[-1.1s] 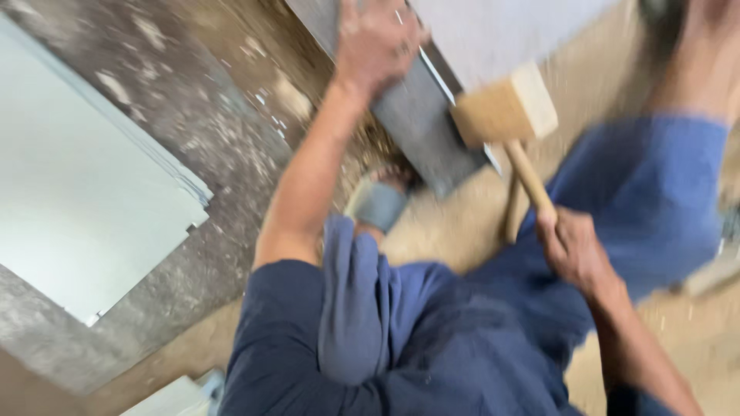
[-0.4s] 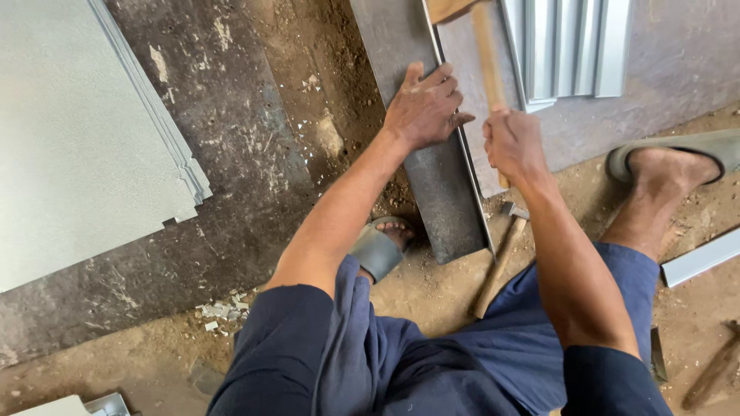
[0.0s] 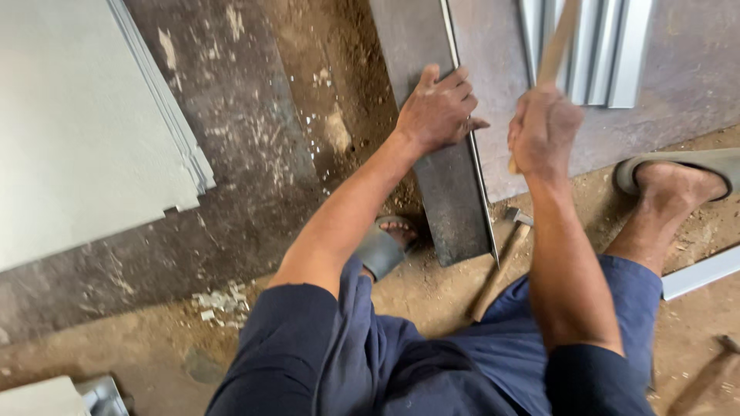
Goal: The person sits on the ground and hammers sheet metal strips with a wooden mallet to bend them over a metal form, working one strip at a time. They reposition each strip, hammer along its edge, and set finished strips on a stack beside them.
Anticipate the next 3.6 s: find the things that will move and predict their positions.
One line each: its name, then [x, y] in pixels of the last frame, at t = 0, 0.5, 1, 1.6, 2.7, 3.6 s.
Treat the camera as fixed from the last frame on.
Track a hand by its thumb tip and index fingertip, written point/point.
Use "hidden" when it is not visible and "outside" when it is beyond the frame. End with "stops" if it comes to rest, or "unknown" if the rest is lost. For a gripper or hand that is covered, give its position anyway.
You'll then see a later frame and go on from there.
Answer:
wooden mallet: [557, 49] [497, 35] [521, 62] [496, 99] [547, 160] [520, 175]
narrow sheet metal strip: [464, 98] [462, 93] [463, 109] [469, 131] [468, 158] [471, 162]
left hand: [487, 127]/[465, 108] [485, 126]/[460, 112] [487, 120]/[465, 109] [488, 121]/[466, 116] [489, 205]/[478, 198] [489, 205]/[483, 196]
right hand: [532, 87]/[515, 113] [504, 71]/[500, 105] [507, 87]/[504, 118] [507, 138]/[513, 163] [540, 195]/[528, 211] [518, 227]/[522, 251]

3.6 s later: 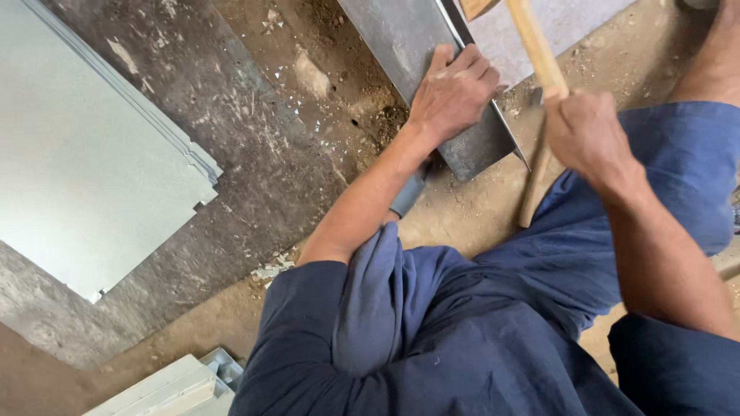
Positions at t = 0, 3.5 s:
wooden mallet: [528, 32] [563, 163]
narrow sheet metal strip: [460, 42] [465, 74]
left hand: [497, 86]/[488, 79] [466, 52]/[457, 53]
right hand: [541, 100]/[555, 128] [566, 237]/[565, 250]

